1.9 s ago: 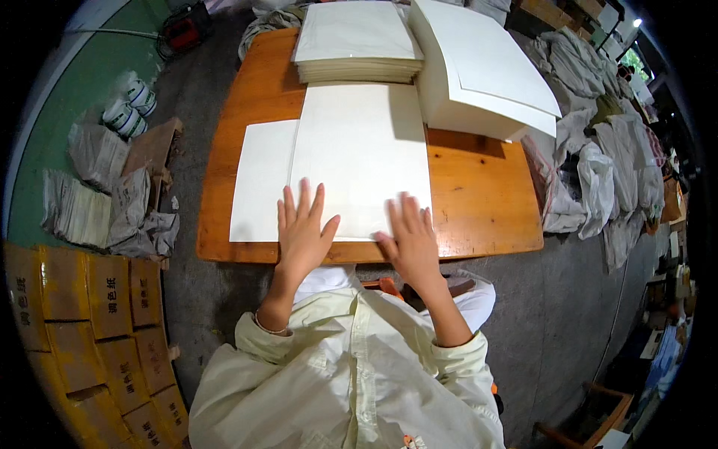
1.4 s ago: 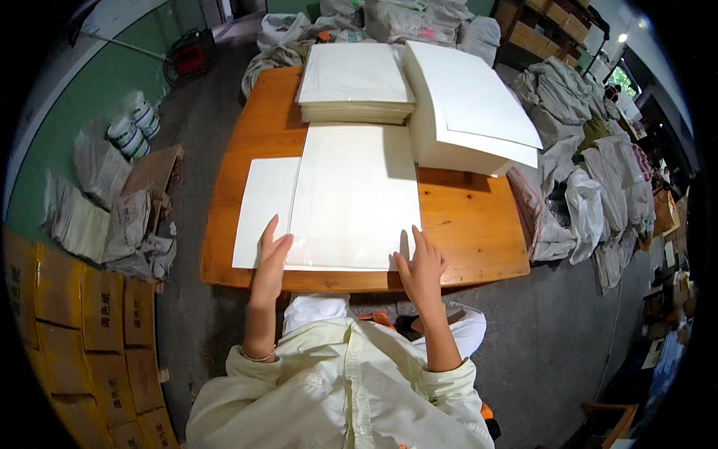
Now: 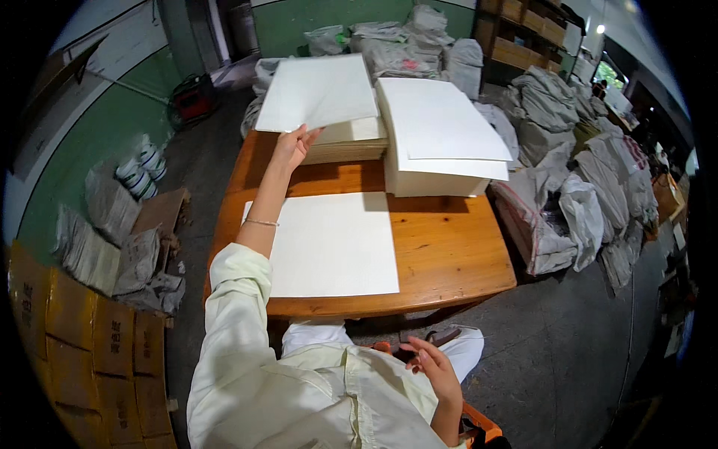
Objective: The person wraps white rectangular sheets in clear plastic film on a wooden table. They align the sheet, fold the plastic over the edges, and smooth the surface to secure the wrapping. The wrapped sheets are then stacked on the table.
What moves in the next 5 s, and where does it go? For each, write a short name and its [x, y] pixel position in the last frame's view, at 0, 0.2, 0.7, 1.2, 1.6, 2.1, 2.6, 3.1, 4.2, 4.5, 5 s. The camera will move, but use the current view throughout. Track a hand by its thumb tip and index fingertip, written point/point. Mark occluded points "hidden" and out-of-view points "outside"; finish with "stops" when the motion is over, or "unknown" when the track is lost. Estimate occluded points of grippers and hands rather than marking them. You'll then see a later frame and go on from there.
plastic-wrapped pack of white sheets: [319, 93] [339, 117] stops
batch of loose white sheets: [323, 244] [323, 244] [323, 244] [323, 244] [323, 244] [322, 249] [311, 248] [315, 243] [324, 241] [315, 224] [339, 229]
left hand: [302, 126]/[308, 126] [324, 143]/[330, 148] [333, 141]/[341, 155] [356, 233]/[348, 210] [354, 231]/[348, 209] [241, 222]/[228, 211] [225, 213]/[226, 219] [237, 217]/[235, 220] [223, 250]/[219, 236] [196, 255]/[190, 244] [255, 272]/[251, 266]
right hand: [421, 351]/[411, 338] [448, 368]/[438, 359] [438, 367]/[429, 357] [382, 287]/[394, 262] [382, 241]/[393, 227] [382, 235]/[391, 223] [368, 233]/[373, 224] [381, 239]/[380, 228] [378, 237]/[399, 221] [386, 225]/[383, 219] [425, 261]/[422, 256]

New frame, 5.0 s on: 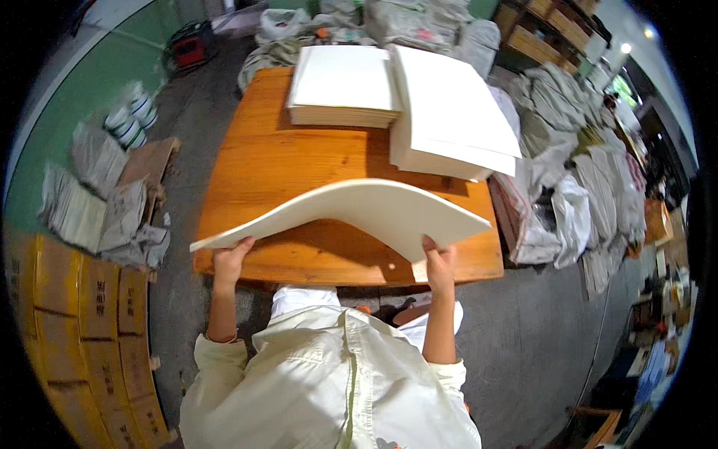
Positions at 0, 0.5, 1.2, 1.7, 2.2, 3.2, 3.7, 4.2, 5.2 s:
batch of loose white sheets: [342, 202] [324, 207] [335, 225] stops
left hand: [248, 239]/[244, 232] [246, 237]/[240, 227] [258, 224]/[241, 199] [297, 239]/[290, 214] unknown
right hand: [423, 242]/[420, 235] [396, 250]/[396, 240] [395, 232]/[418, 205] [350, 250]/[364, 224] stops

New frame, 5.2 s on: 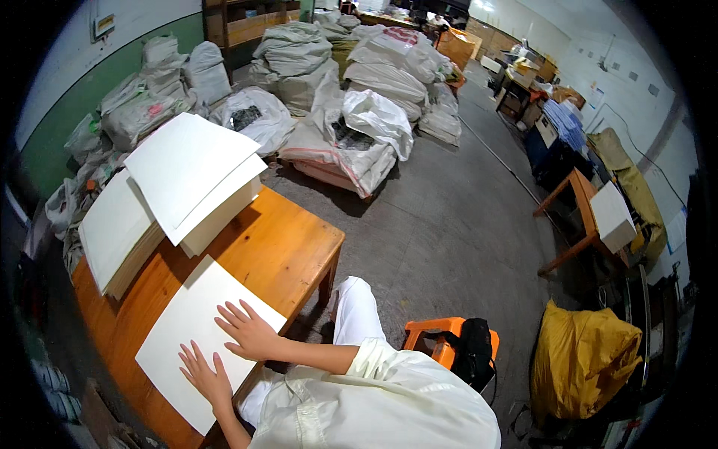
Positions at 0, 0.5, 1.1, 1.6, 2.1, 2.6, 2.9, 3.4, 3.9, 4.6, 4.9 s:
left hand: [210, 357]/[188, 344] [167, 403]/[157, 401] [180, 425]/[169, 429] [204, 361]/[178, 358] [210, 367]/[180, 362] [211, 371]/[187, 366] [214, 376]/[187, 368] [204, 383]/[181, 374] [192, 382]/[172, 371] [186, 375]/[167, 364] [191, 369]/[169, 359]
right hand: [228, 346]/[219, 318] [234, 307]/[232, 282] [261, 248]/[258, 237] [231, 296]/[221, 273] [234, 314]/[224, 292] [241, 317]/[227, 297] [239, 316]/[226, 302] [452, 305]/[460, 297] [448, 356]/[457, 375] [470, 368]/[469, 371] [485, 354]/[488, 354]

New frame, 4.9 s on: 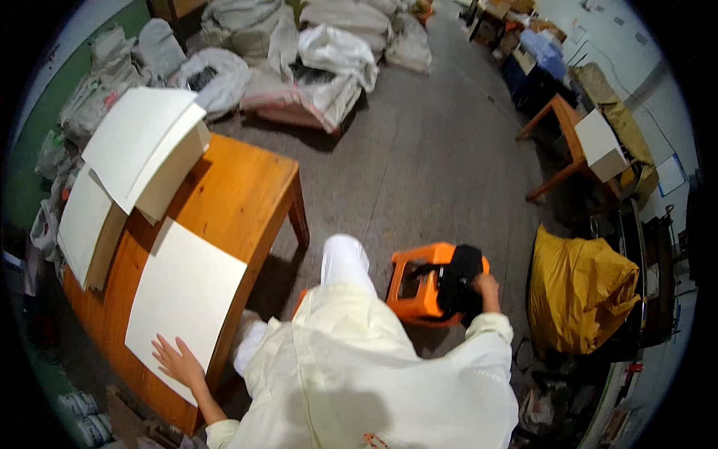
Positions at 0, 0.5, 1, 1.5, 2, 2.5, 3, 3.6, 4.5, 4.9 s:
right hand: [475, 284]/[478, 283] [468, 277]/[472, 272] [434, 283]/[443, 266] [440, 281]/[446, 265] [434, 274]/[438, 259] [431, 277]/[438, 261] [429, 281]/[433, 263] [435, 279]/[441, 261] [397, 214]/[406, 202] [207, 151]/[192, 126]

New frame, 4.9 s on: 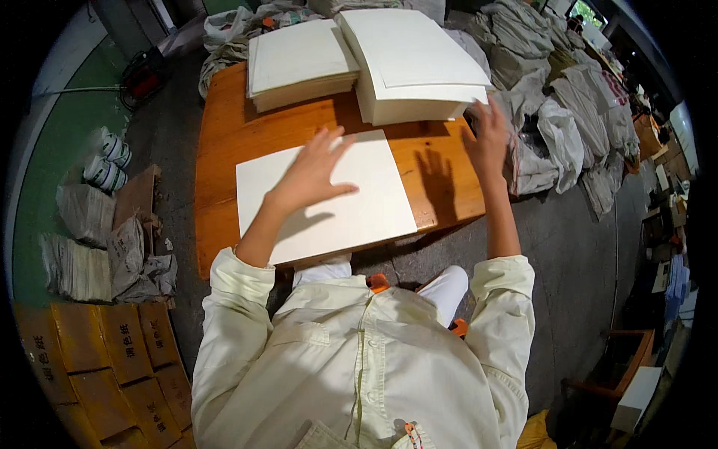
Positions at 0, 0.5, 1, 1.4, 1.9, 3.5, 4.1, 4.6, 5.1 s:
batch of loose white sheets: [325, 196] [325, 196] [309, 194] [304, 199] [304, 201] [318, 197] [318, 197] [324, 186] [320, 195]
left hand: [354, 191]/[353, 142] [335, 255]/[333, 217] [312, 218]/[311, 220] [293, 219]/[306, 219] [289, 221]/[308, 221] [264, 218]/[283, 207] stops
right hand: [465, 128]/[477, 103] [424, 104]/[429, 72] [463, 122]/[457, 112] [399, 155]/[397, 162] [379, 148]/[369, 158] unknown

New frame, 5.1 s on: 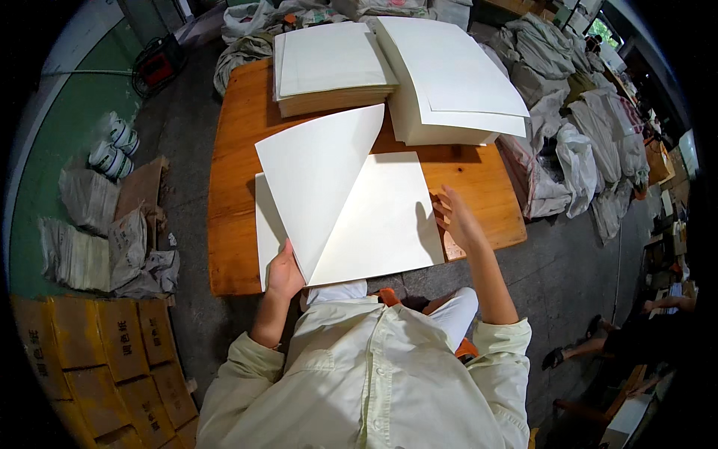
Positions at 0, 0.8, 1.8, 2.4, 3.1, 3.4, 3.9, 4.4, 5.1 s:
left hand: [284, 239]/[304, 228] [312, 245]/[332, 230] [377, 188]/[382, 194] [373, 192]/[381, 193] [372, 195]/[381, 192] [371, 193]/[382, 193] [369, 199]/[377, 192] [378, 199]/[385, 197] [377, 199]/[382, 196]
right hand: [448, 187]/[441, 188] [474, 149]/[452, 155] [385, 230]/[388, 198] [395, 226]/[402, 196] [392, 227]/[400, 199] [398, 222]/[406, 196] [369, 243]/[386, 207] [404, 218]/[417, 193] [362, 248]/[379, 208]

